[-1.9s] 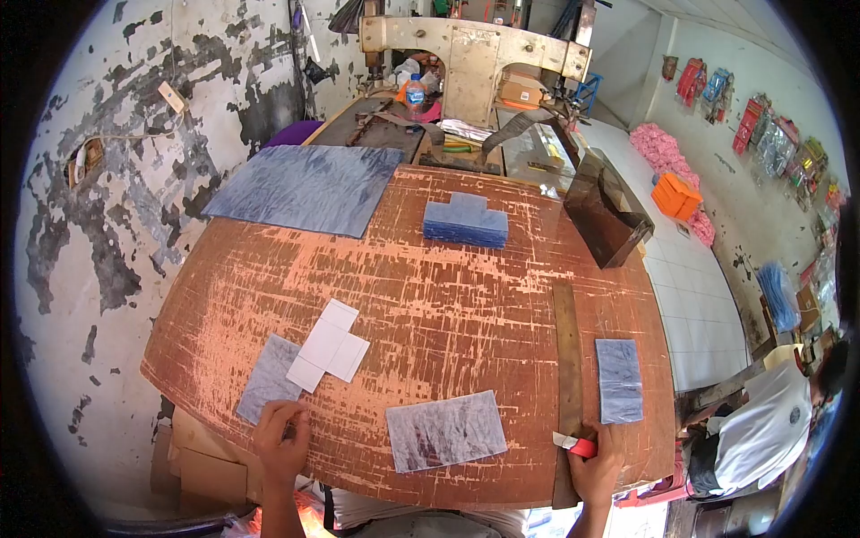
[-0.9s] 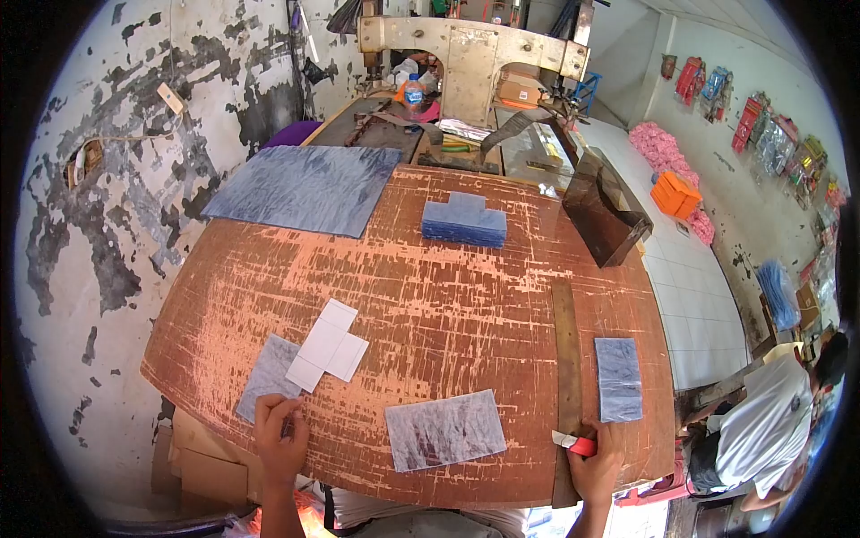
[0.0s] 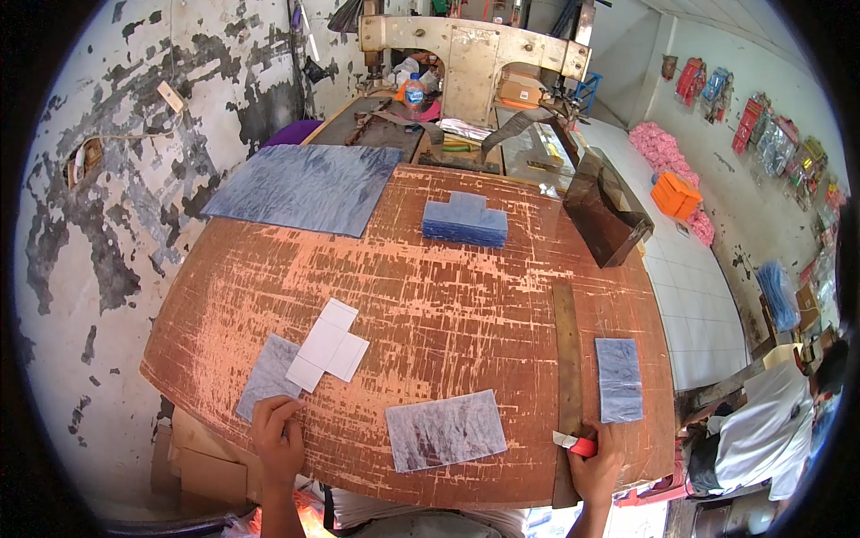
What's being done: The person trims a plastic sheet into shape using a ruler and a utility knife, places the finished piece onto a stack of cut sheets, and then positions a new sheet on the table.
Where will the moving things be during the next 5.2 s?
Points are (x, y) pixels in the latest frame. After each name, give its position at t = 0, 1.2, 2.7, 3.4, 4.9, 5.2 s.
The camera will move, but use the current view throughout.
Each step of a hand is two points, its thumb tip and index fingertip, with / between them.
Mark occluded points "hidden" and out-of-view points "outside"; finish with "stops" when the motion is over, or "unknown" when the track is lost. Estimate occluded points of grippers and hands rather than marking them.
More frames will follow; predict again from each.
long brass-colored ruler: (568, 393) (568, 393) (568, 393) (568, 393) (471, 442) (470, 441)
red utility knife: (576, 445) (577, 446) (570, 444) (589, 498) outside outside
left hand: (289, 419)/(297, 405) (291, 422)/(299, 406) (428, 456)/(420, 414) (438, 474)/(435, 422) (482, 470)/(474, 413) (481, 474)/(474, 414)
right hand: (571, 446)/(589, 425) (572, 446)/(589, 425) (560, 447)/(586, 421) (580, 498)/(603, 481) outside outside

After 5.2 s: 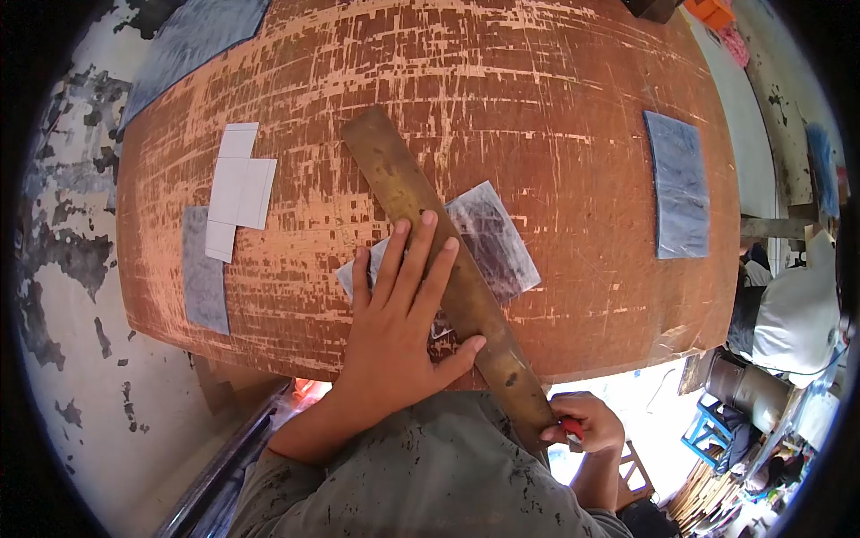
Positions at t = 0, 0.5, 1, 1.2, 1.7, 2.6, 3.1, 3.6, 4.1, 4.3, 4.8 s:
red utility knife: (571, 428) (571, 428) (569, 428) (599, 420) (526, 329) (511, 311) (510, 312) (532, 350) (514, 312) (513, 310) (521, 333)
right hand: (538, 444)/(538, 419) (539, 445)/(553, 426) (538, 446)/(539, 415) (581, 439)/(584, 409) (520, 353)/(535, 334) (508, 340)/(523, 323) (512, 347)/(528, 335) (527, 377)/(549, 370) (515, 335)/(530, 327) (511, 335)/(528, 328) (517, 358)/(537, 353)

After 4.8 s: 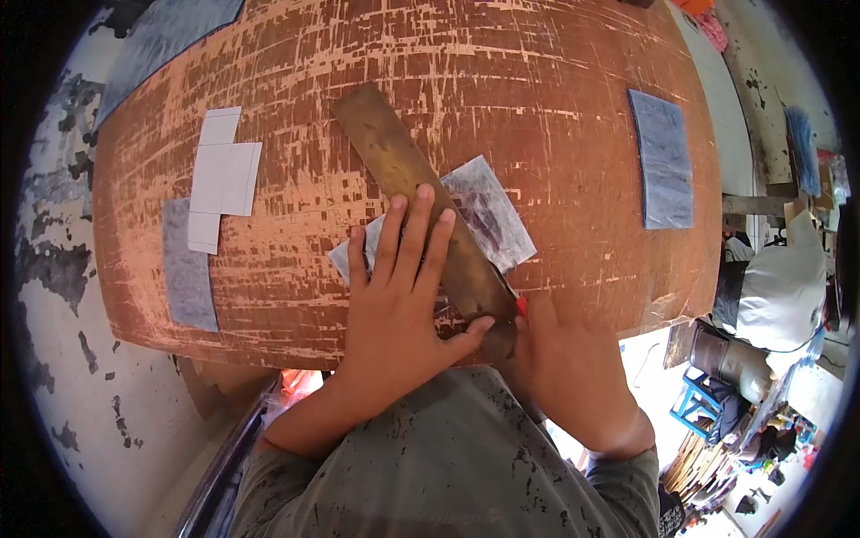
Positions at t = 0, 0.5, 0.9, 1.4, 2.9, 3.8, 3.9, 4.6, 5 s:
long brass-colored ruler: (457, 256) (455, 257) (454, 256) (453, 254) (447, 267) (424, 265) (402, 292) stops
red utility knife: (520, 305) (527, 292) (511, 282) (512, 283) (574, 378) (577, 390) stops
right hand: (518, 331)/(538, 324) (522, 318)/(540, 311) (511, 305)/(528, 298) (512, 308)/(529, 297) (543, 383)/(569, 372) (527, 403)/(554, 397) stops

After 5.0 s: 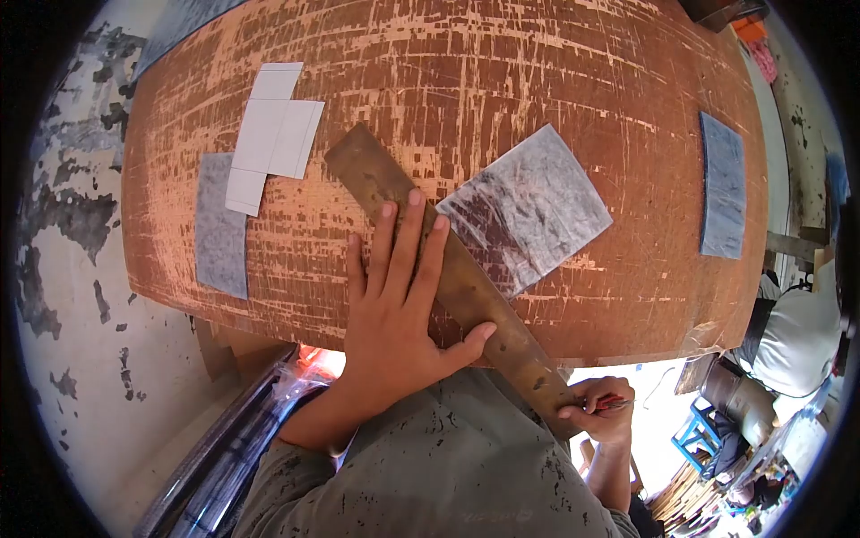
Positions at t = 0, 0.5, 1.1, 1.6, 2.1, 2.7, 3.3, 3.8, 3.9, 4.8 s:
red utility knife: (609, 403) (605, 404) (606, 405) (600, 381) (518, 313) (519, 310) (558, 337) (521, 310) (521, 309) (584, 376)
right hand: (557, 414)/(585, 410) (554, 418)/(581, 412) (556, 421)/(582, 411) (576, 391)/(583, 367) (512, 331)/(533, 330) (517, 331)/(533, 325) (545, 361)/(571, 362) (517, 332)/(539, 331) (517, 333)/(537, 331) (565, 385)/(587, 383)

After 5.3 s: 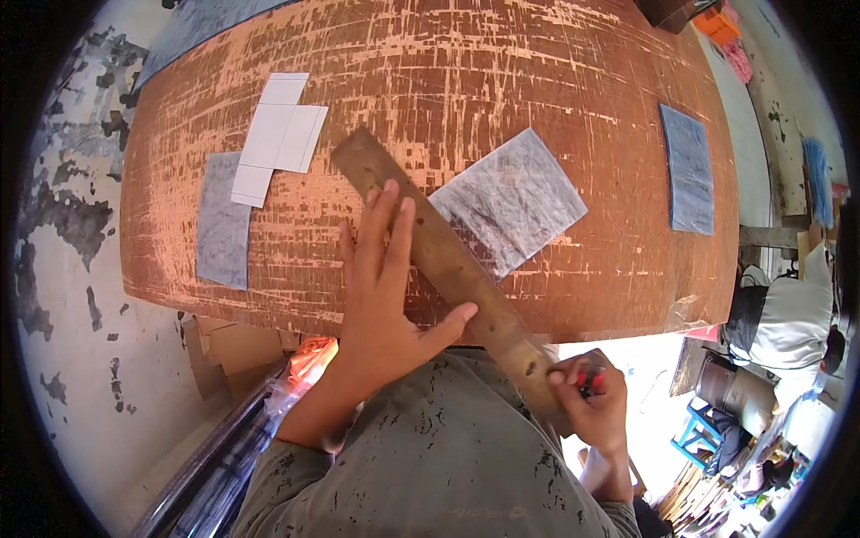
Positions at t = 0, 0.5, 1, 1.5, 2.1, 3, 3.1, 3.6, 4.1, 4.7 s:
clear rectangular plastic sheet: (493, 215) (493, 215) (489, 215) (485, 213) (471, 227) stops
long brass-colored ruler: (456, 277) (627, 212) (625, 200) (621, 186) stops
red utility knife: (587, 379) (678, 331) (673, 302) (553, 317) (501, 290) (500, 287) (500, 286) (500, 286) (501, 287) (504, 291)
left hand: (463, 307)/(411, 198) (463, 303)/(445, 218) (455, 301)/(434, 218) (461, 297)/(430, 214) (522, 201)/(563, 158) unknown
right hand: (552, 376)/(567, 378) (652, 314)/(661, 326) (654, 293)/(668, 293) (538, 327)/(552, 322) (493, 303)/(513, 300) (492, 300)/(510, 302) (494, 300)/(511, 302) (492, 297)/(510, 299) (494, 301)/(510, 296) (496, 303)/(516, 305)

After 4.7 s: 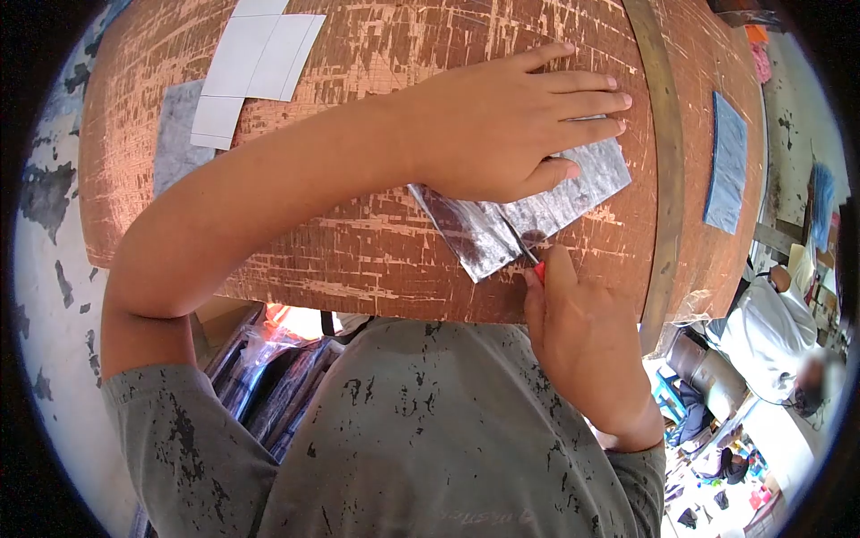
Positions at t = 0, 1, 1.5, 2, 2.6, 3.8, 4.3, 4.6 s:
red utility knife: (539, 269) (554, 299) (573, 309) (539, 266) (540, 266) (545, 280) (554, 299) (576, 319)
right hand: (529, 283)/(551, 287) (543, 309)/(563, 312) (554, 314)/(575, 316) (526, 276)/(547, 280) (527, 276)/(548, 282) (536, 294)/(558, 295) (545, 311)/(565, 312) (568, 328)/(589, 328)

